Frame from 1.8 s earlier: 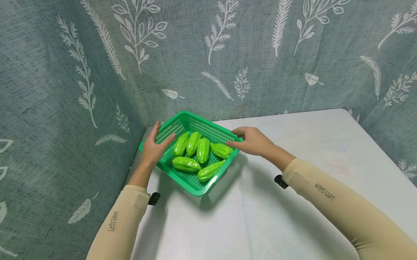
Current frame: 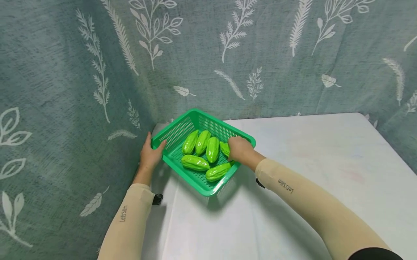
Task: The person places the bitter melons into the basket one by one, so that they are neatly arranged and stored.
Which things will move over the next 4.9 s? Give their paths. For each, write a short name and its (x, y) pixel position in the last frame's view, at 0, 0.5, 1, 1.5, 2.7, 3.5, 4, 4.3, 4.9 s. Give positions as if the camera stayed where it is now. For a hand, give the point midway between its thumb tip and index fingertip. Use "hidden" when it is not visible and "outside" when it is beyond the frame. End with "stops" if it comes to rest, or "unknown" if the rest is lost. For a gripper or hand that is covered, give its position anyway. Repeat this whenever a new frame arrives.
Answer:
green bitter melon: (227, 150) (227, 148) (230, 140) (242, 125) (299, 130) (316, 139) stops
right hand: (224, 155) (223, 153) (224, 141) (236, 126) (292, 129) (311, 141) (309, 136) (289, 122) (245, 122)

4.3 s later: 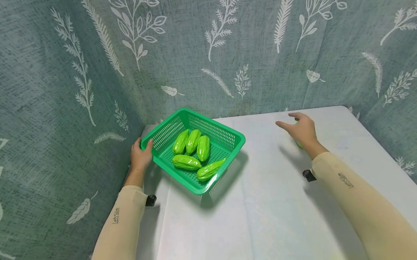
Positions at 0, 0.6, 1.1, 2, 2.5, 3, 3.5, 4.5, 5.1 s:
green bitter melon: (210, 170) (210, 170) (210, 170) (210, 170) (207, 173) (207, 172) (203, 164) (239, 108) (282, 111)
right hand: (277, 118) (233, 120) (213, 135) (200, 155) (202, 168) (204, 170) (200, 163) (233, 108) (276, 108)

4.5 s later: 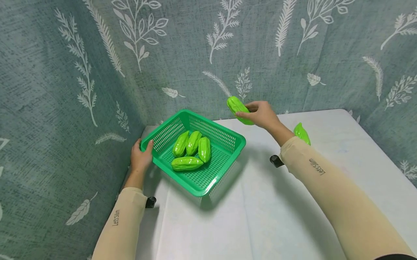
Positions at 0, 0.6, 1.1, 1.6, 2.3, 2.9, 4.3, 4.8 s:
green bitter melon: (240, 110) (284, 114) (312, 119) (322, 130) (336, 143) stops
right hand: (235, 110) (277, 110) (306, 115) unknown

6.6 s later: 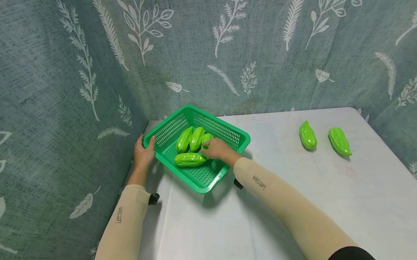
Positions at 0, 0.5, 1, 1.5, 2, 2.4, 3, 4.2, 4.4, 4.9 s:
green bitter melon: (207, 143) (207, 144) (206, 139) (208, 120) (224, 104) (239, 102) (267, 109) (283, 135) stops
right hand: (196, 148) (198, 149) (200, 143) (203, 122) (220, 104) (235, 101) (262, 108) (278, 134) (278, 134) (269, 122)

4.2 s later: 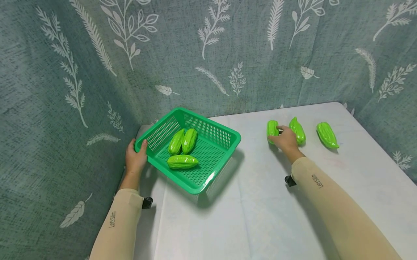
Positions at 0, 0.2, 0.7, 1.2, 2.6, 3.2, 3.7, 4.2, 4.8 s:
green bitter melon: (182, 162) (182, 162) (182, 162) (182, 162) (179, 161) (180, 162) (179, 161) (179, 148) (209, 114)
right hand: (268, 132) (268, 132) (257, 120) (224, 117) (177, 154) (179, 161) (179, 160) (179, 147) (207, 117)

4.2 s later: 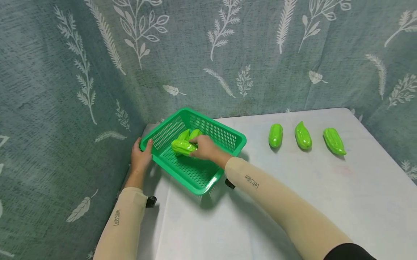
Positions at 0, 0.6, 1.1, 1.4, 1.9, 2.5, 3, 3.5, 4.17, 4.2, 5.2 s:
green bitter melon: (185, 148) (216, 115) (247, 109) (254, 114) (253, 124) (254, 136) (255, 135) stops
right hand: (185, 147) (214, 118) (244, 111) (251, 116) (249, 127) (250, 140) (251, 137) (251, 121) (212, 116) (210, 117) (188, 135)

